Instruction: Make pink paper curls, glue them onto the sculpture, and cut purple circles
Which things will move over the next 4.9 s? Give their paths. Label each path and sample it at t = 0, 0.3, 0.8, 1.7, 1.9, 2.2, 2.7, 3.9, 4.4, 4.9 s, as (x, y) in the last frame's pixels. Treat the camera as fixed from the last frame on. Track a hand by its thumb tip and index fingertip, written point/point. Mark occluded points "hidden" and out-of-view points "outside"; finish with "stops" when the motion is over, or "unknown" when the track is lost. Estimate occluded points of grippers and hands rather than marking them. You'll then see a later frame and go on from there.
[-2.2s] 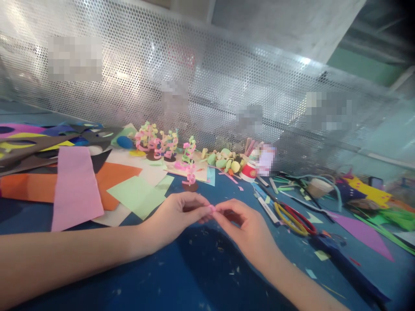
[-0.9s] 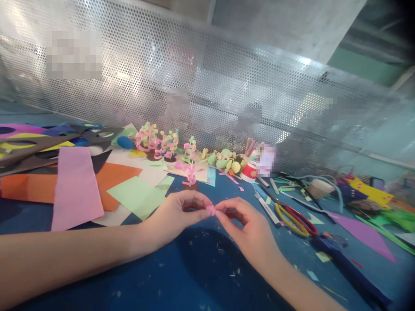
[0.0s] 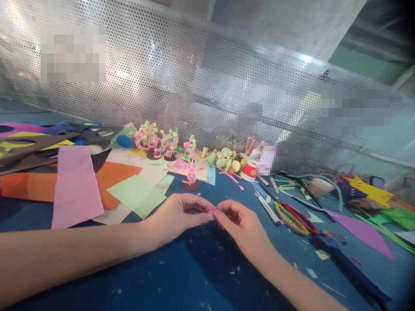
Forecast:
left hand: (214, 216)/(215, 212) (212, 213)/(212, 203) (214, 208)/(213, 209) (213, 214)/(212, 215) (213, 214)/(211, 215) (215, 211)/(215, 205) (212, 207)/(214, 203) (211, 209)/(211, 211) (213, 211)/(214, 210) (213, 207)/(214, 207)
right hand: (216, 210)/(216, 215) (215, 209)/(215, 217) (217, 206)/(216, 219) (213, 212)/(214, 224) (211, 215)/(213, 224) (214, 209)/(215, 220) (218, 209)/(218, 208) (217, 216)/(214, 215) (214, 212)/(215, 217) (219, 212)/(214, 211)

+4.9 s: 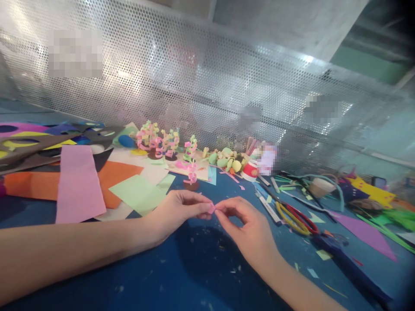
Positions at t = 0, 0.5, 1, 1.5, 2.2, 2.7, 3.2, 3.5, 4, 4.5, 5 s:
small pink folded paper star: (211, 209) (211, 209) (214, 217) (213, 212) (213, 207) (214, 214) (213, 211) (215, 213) (215, 209) (214, 210) (214, 213)
left hand: (214, 207)/(215, 207) (212, 207)/(214, 207) (217, 217)/(220, 214) (216, 215)/(220, 214) (213, 206)/(214, 205) (214, 213)/(216, 210) (217, 218)/(219, 211) (217, 216)/(217, 207) (217, 212)/(218, 208) (216, 215)/(218, 208) (216, 218)/(221, 212)
right hand: (220, 212)/(216, 211) (220, 214)/(217, 214) (222, 219)/(219, 222) (223, 217)/(219, 220) (225, 210)/(221, 210) (224, 216)/(220, 219) (224, 216)/(221, 219) (224, 215)/(221, 220) (224, 211)/(221, 211) (224, 214)/(219, 214) (224, 216)/(219, 220)

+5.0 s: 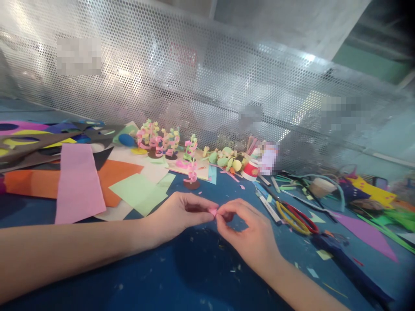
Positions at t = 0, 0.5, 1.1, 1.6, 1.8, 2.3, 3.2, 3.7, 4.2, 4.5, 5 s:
left hand: (216, 217)/(221, 211) (215, 211)/(213, 206) (214, 214)/(214, 208) (214, 213)/(216, 205) (213, 212)/(212, 204) (214, 217)/(216, 215) (217, 219)/(215, 210) stops
right hand: (224, 215)/(219, 218) (221, 212)/(219, 211) (221, 212)/(218, 213) (223, 214)/(219, 214) (223, 215)/(219, 215) (224, 218)/(221, 221) (224, 216)/(222, 221) (225, 209)/(221, 210) (226, 214)/(221, 216) (225, 216)/(222, 219) (224, 213)/(221, 215)

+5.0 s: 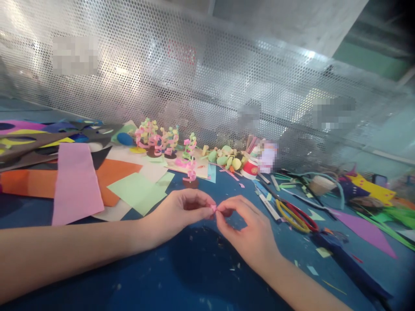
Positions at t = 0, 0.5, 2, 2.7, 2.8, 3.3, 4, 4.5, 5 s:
right hand: (223, 212)/(219, 213) (225, 216)/(222, 219) (220, 217)/(220, 218) (217, 215)/(218, 218) (217, 214)/(218, 218) (217, 215)/(218, 218) (217, 213)/(220, 217) (216, 210)/(219, 217) (219, 204)/(217, 204)

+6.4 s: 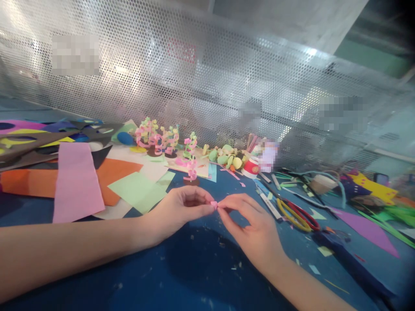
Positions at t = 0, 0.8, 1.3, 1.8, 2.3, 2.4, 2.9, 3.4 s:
left hand: (216, 208)/(214, 205) (216, 209)/(216, 206) (216, 209)/(217, 211) (215, 212)/(217, 211) (215, 212)/(215, 213) (214, 211)/(215, 213) (215, 210)/(216, 213) (209, 202)/(214, 205)

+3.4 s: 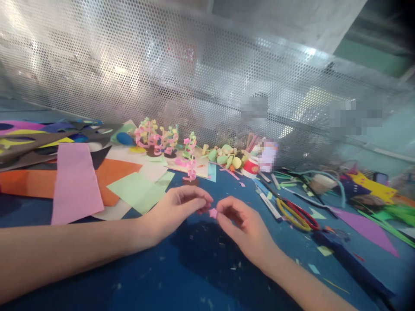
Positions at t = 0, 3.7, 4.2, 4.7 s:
small pink folded paper star: (213, 213) hidden (212, 204) (211, 202)
left hand: (208, 202)/(213, 205) (207, 204)/(204, 210) (209, 201)/(210, 198) (213, 201)/(211, 201)

